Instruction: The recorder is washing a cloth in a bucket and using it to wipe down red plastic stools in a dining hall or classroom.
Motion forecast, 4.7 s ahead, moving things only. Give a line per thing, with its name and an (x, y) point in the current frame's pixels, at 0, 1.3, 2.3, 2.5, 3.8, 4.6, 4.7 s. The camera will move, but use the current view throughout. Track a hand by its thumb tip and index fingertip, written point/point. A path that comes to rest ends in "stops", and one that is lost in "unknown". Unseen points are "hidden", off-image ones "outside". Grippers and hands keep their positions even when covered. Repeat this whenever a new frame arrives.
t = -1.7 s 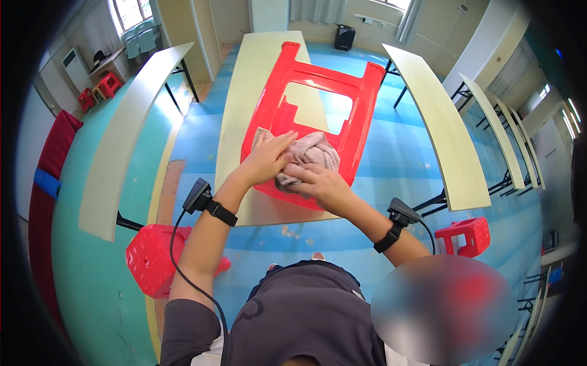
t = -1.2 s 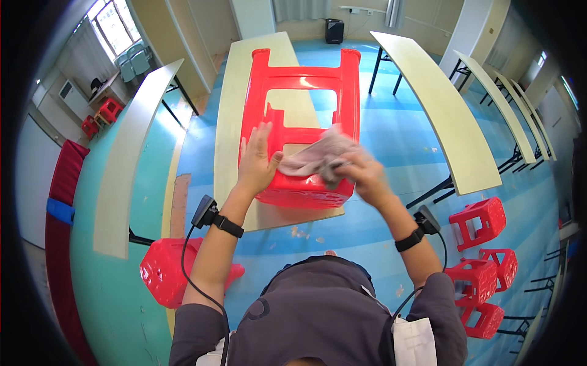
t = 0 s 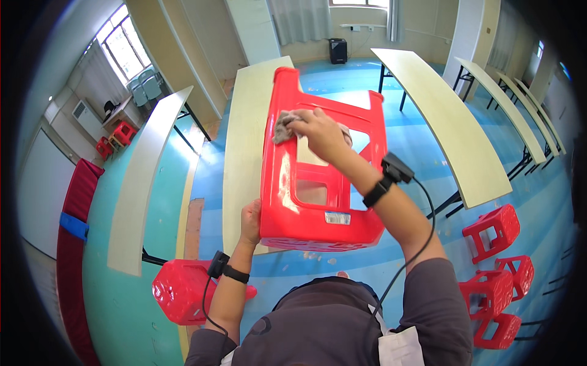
red plastic stool: (321, 165) (292, 183) (296, 180) (292, 182) (285, 173) (307, 171) (310, 167)
pinkish-grey cloth: (292, 126) (316, 129) (373, 215) (341, 185) (319, 172) (271, 209) (291, 215)
left hand: (259, 201)/(271, 211) (260, 200)/(241, 183) (297, 213)/(291, 195) (329, 229)/(319, 221) (299, 240)/(283, 234) (259, 230)/(280, 232) (261, 225)/(281, 225)
right hand: (307, 131)/(294, 127) (303, 143)/(285, 139) (372, 223)/(364, 210) (347, 198)/(333, 188) (328, 191)/(316, 181) (288, 229)/(276, 229) (304, 249)/(293, 249)

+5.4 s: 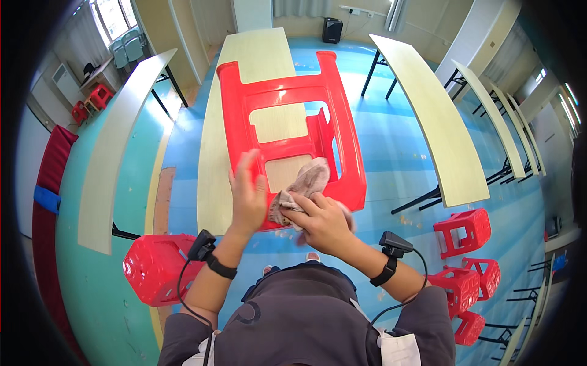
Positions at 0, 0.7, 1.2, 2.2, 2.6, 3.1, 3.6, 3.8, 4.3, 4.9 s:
red plastic stool: (292, 142) (301, 139) (291, 139) (291, 137) (273, 128) (254, 141) (231, 146) (192, 166) (151, 270) (134, 219)
pinkish-grey cloth: (307, 190) (346, 95) (332, 84) (352, 163) (299, 158) (329, 146) (329, 159) (304, 181) (206, 228) (215, 192)
left hand: (262, 175)/(255, 154) (301, 197)/(287, 192) (289, 193)/(276, 192) (318, 190)/(308, 186) (244, 175)/(247, 190) (226, 194)/(234, 210) (193, 227)/(210, 234) (169, 247)/(185, 243) (135, 320)/(136, 307) (147, 292)/(149, 284)
right hand: (298, 226)/(290, 211) (321, 91)/(314, 84) (339, 81)/(330, 76) (358, 169)/(348, 156) (299, 185)/(286, 181) (339, 160)/(330, 153) (328, 167)/(325, 159) (294, 170)/(290, 158) (200, 226)/(190, 217) (217, 205)/(208, 181)

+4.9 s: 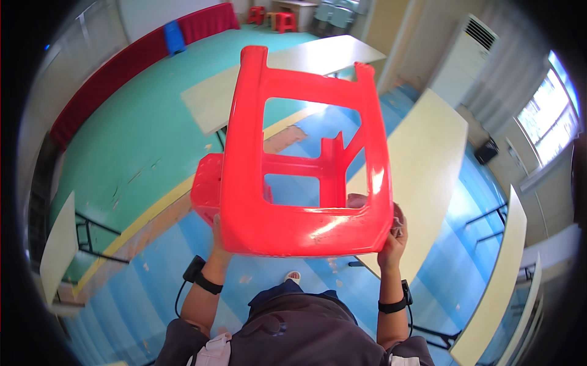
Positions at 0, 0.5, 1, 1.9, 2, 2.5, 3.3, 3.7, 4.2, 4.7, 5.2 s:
red plastic stool: (305, 160) (411, 200) (411, 205) (405, 202) (415, 203) (405, 204) (393, 202) (393, 198) (366, 184) (291, 186) (257, 171)
pinkish-grey cloth: (390, 218) (431, 283) (439, 174) (440, 193) (451, 197) (428, 168) (435, 255) (421, 270) (405, 274) (371, 252) (327, 203)
left hand: (237, 216)/(242, 211) (338, 213)/(347, 226) (359, 190)/(369, 194) (351, 189)/(360, 197) (361, 191)/(369, 198) (352, 192)/(358, 194) (342, 188)/(352, 198) (328, 235)/(330, 226) (277, 188)/(285, 180) (199, 157)/(200, 133) (203, 136)/(214, 139)
right hand: (382, 227)/(391, 205) (441, 273)/(447, 264) (416, 160)/(414, 154) (452, 180)/(451, 180) (466, 179)/(463, 174) (436, 160)/(432, 151) (441, 264)/(435, 258) (420, 269)/(422, 262) (423, 238)/(424, 226) (382, 187)/(372, 174) (335, 166)/(332, 161)

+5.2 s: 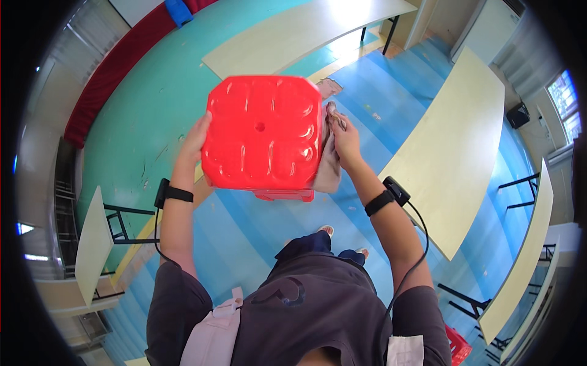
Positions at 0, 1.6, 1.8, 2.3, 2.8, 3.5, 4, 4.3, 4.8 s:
red plastic stool: (263, 133) hidden hidden hidden (249, 154) stops
red plastic stool: outside outside outside outside outside outside outside (383, 365) (407, 303)
pinkish-grey cloth: (328, 156) outside outside outside outside outside outside outside (410, 334)
left hand: (210, 112)/(221, 112) (380, 312)/(383, 310) (395, 313)/(396, 311) outside (380, 365)/(380, 361) outside (387, 355)/(386, 347) outside (395, 365)/(385, 362)
right hand: (332, 120)/(330, 116) outside outside outside outside outside outside outside (418, 330)/(421, 320)

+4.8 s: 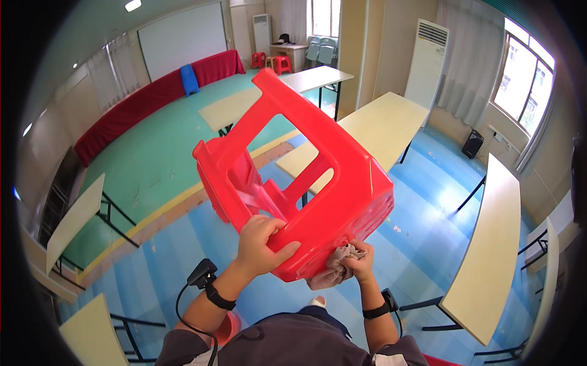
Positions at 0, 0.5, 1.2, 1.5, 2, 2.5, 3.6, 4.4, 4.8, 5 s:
red plastic stool: (298, 178) (347, 145) (335, 125) (342, 120) (343, 114) (342, 117) (344, 118) (345, 122) (347, 132) (345, 132)
pinkish-grey cloth: (336, 266) (347, 195) (346, 97) (352, 84) (311, 123) (341, 96) (348, 141) (334, 110) (329, 117) (360, 158)
left hand: (297, 243)/(283, 230) (290, 156)/(297, 160) (296, 107)/(312, 113) (303, 99)/(319, 107) (301, 106)/(318, 117) (308, 102)/(324, 109) (306, 104)/(324, 112) (315, 116)/(332, 124) (307, 125)/(319, 128) (306, 121)/(324, 127)
right hand: (343, 258)/(345, 249) (348, 189)/(355, 184) (361, 77)/(367, 75) (375, 76)/(392, 67) (301, 128)/(304, 117) (324, 96)/(333, 80) (337, 141)/(349, 128) (324, 109)/(331, 97) (315, 130)/(321, 119) (354, 151)/(362, 144)

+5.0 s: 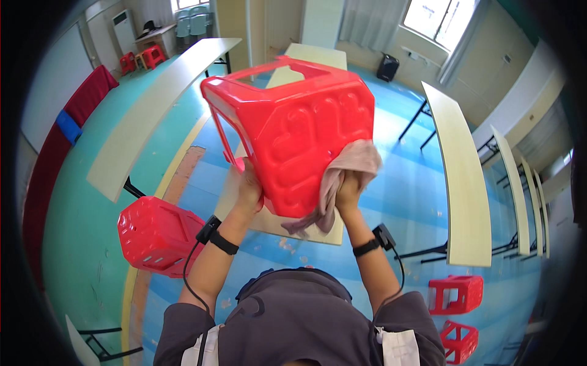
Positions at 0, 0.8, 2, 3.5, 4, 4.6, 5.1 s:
red plastic stool: (295, 139) (292, 157) (282, 150) (277, 147) (295, 153) stops
pinkish-grey cloth: (344, 178) (342, 145) (333, 184) (346, 180) (285, 196) (281, 111) (298, 106)
left hand: (245, 158)/(269, 149) (245, 211)/(255, 212) (283, 204)/(265, 207) (253, 192)/(248, 198) (242, 192)/(255, 189) (263, 195)/(256, 187) (262, 194)/(253, 186)
right hand: (330, 170)/(337, 155) (336, 157)/(340, 138) (339, 189)/(335, 170) (339, 182)/(341, 167) (280, 205)/(274, 193) (290, 112)/(290, 106) (306, 99)/(302, 94)

